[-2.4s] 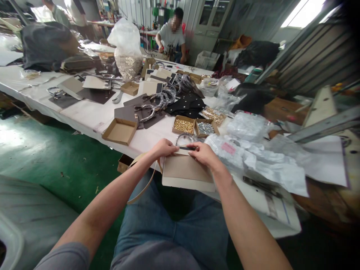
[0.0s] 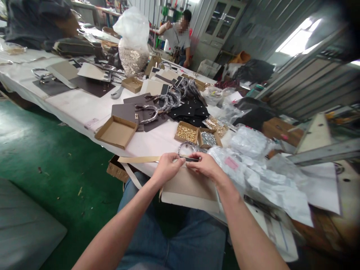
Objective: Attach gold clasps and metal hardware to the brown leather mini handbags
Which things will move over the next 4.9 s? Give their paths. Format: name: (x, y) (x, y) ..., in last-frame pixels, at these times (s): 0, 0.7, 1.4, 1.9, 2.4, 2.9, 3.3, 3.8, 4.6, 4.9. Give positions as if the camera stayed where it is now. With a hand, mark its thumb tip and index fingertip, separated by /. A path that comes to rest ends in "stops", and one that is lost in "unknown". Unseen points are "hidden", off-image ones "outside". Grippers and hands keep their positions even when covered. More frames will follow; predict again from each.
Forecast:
beige-backed bag panel with handle: (188, 184) (200, 185) (200, 191) (202, 194) (199, 213) (199, 213) (199, 213) (185, 202) (182, 204) (180, 202)
long beige tape strip: (121, 161) (134, 172) (139, 216) (119, 193) (126, 203) (127, 210) (127, 208) (131, 209) stops
left hand: (185, 159)/(180, 166) (204, 149)/(195, 159) (134, 162)/(130, 172) (168, 196)/(163, 201) (176, 196)/(171, 196) (170, 187)/(173, 195) (172, 178)/(174, 191) (174, 172)/(175, 182) (177, 178)/(178, 184) (174, 177)/(177, 185)
right hand: (187, 165)/(188, 160) (189, 166)/(189, 160) (192, 167)/(190, 158) (193, 159)/(192, 157) (177, 190)/(176, 172) (174, 181)/(175, 176) (176, 169)/(176, 172) (176, 159)/(176, 162) stops

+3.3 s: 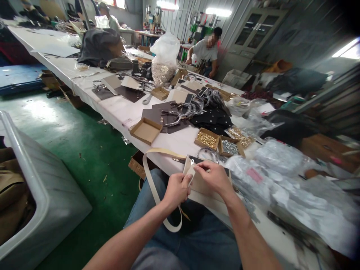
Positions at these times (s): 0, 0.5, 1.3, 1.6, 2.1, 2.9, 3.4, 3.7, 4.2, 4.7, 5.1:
beige-backed bag panel with handle: (206, 187) (206, 185) (206, 186) (204, 185) (204, 184) (208, 187) (209, 188) (210, 187) (209, 186) (211, 186) (214, 188)
long beige tape strip: (153, 189) (154, 192) (154, 195) (153, 195) (152, 195) (149, 199) (142, 205) (139, 209) (142, 202) (142, 200) (149, 210)
left hand: (193, 172)/(193, 184) (193, 169)/(194, 178) (196, 174)/(196, 181) (193, 173)/(195, 181) (190, 172)/(191, 183) (192, 177)/(189, 188) (201, 192)/(200, 192) (194, 188)/(191, 191) (192, 188)/(194, 196) (194, 181)/(197, 189) (200, 187)/(204, 199)
right hand: (196, 166)/(195, 169) (196, 158)/(195, 162) (197, 159)/(197, 162) (194, 158)/(195, 161) (194, 158)/(195, 157) (192, 162)/(191, 157) (190, 162)/(190, 158) (191, 167)/(190, 159) stops

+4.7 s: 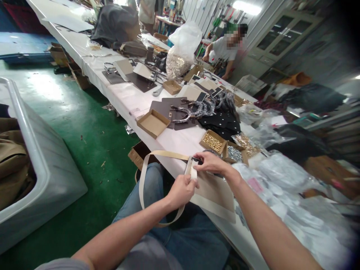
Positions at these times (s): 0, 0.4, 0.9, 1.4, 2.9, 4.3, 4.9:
beige-backed bag panel with handle: (212, 189) (214, 191) (205, 187) (211, 188) (216, 185) (205, 179) (204, 179)
long beige tape strip: (142, 191) (150, 202) (151, 197) (159, 199) (168, 206) (173, 200) (174, 203)
left hand: (197, 182)/(199, 190) (206, 189)/(207, 202) (184, 188)/(184, 199) (201, 196)/(197, 206) (248, 207)/(242, 218) (237, 195)/(235, 208) (235, 196)/(234, 211)
right hand: (195, 167)/(192, 162) (195, 166)/(192, 160) (198, 156)/(197, 159) (224, 161)/(215, 159) (246, 195)/(244, 198) (234, 178)/(233, 172) (231, 181)/(227, 174)

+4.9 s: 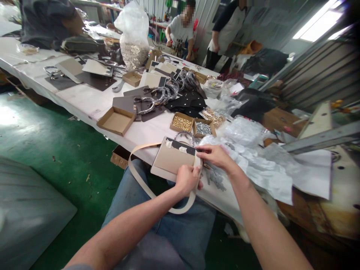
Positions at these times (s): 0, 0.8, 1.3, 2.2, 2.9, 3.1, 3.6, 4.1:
beige-backed bag panel with handle: (174, 160) (174, 160) (173, 159) (176, 164) (179, 166) stops
long beige tape strip: (149, 192) (144, 191) (143, 192) (143, 207) (142, 201) (136, 193) (134, 187) (130, 183)
left hand: (201, 166)/(202, 179) (201, 179)/(197, 187) (198, 177)/(192, 189) (229, 206)/(216, 222) (143, 136)/(142, 145) (153, 134)/(149, 143) stops
right hand: (197, 154)/(195, 149) (194, 155)/(192, 149) (194, 160)/(198, 156) (196, 159)/(199, 156) (198, 159)/(196, 152) stops

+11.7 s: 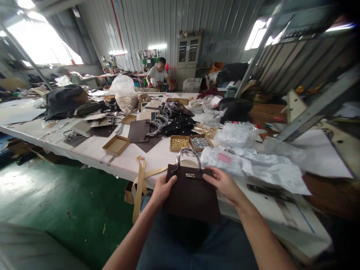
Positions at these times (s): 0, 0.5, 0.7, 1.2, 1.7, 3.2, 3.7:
brown leather bag panel with handle and clasp: (192, 195) (189, 187) stops
white plastic bag: (277, 173) (277, 173) (277, 173) (277, 173) (286, 169) (290, 157) (292, 154)
left hand: (176, 176)/(178, 179) (175, 176)/(174, 173) (176, 176)/(175, 173) (180, 175)/(174, 175) (179, 170)/(173, 179) stops
right hand: (205, 176)/(204, 169) (194, 175)/(195, 169) (193, 174)/(197, 170) (205, 166)/(214, 159) (251, 160)/(246, 157) (263, 164)/(261, 157) (271, 156)/(264, 157)

